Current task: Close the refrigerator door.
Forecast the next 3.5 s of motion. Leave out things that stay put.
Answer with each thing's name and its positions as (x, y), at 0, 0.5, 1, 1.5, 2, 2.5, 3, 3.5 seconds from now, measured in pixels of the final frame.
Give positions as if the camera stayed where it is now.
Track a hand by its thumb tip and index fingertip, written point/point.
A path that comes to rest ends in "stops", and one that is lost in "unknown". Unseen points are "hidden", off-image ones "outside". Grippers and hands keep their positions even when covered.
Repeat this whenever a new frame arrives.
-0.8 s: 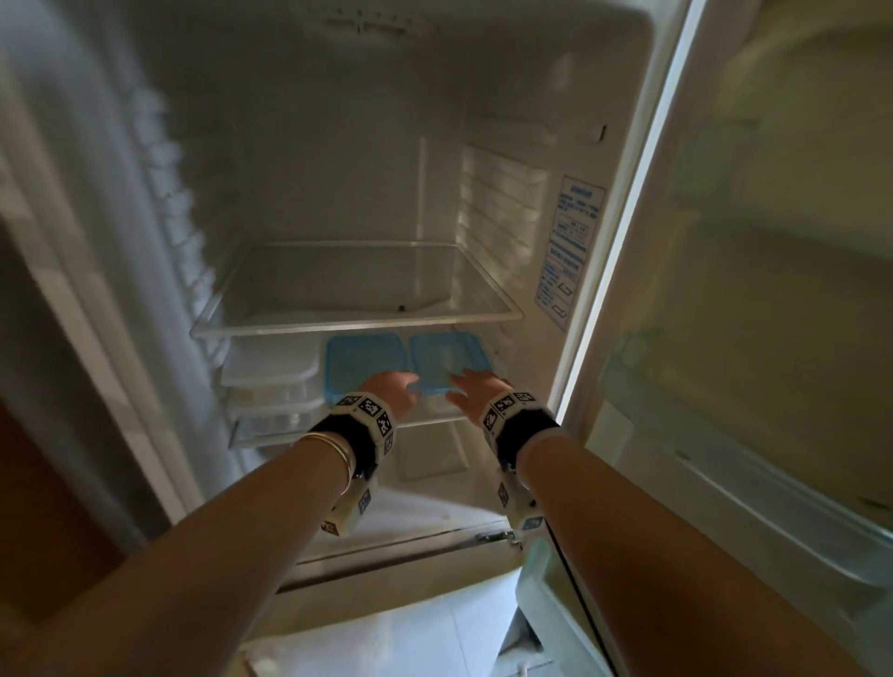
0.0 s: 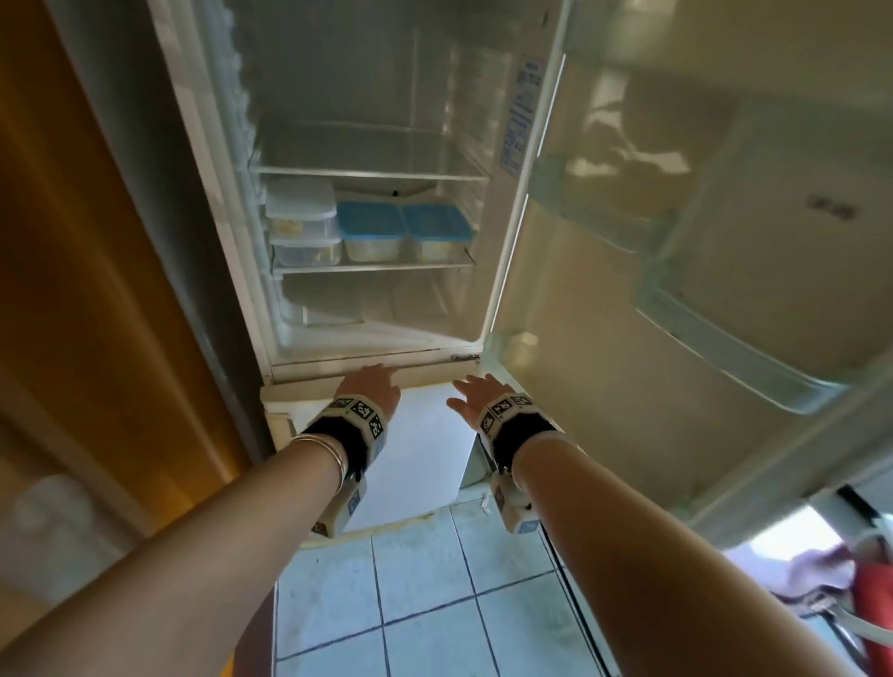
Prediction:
white refrigerator door: (684, 251) (684, 251) (684, 251) (630, 237) (571, 244) (459, 204) (425, 171) (411, 150)
left hand: (394, 382)/(393, 362) (480, 477)/(470, 450) (561, 490)/(549, 467) (551, 469)/(540, 438) (474, 489)/(471, 452) (306, 444)/(294, 399) (246, 271)/(160, 187) (226, 217)/(200, 142)
right hand: (451, 400)/(456, 381) (566, 500)/(563, 476) (858, 520)/(836, 519) (886, 407)/outside (674, 469)/(733, 426) (405, 439)/(437, 385) (316, 341)/(323, 268) (312, 245)/(298, 200)

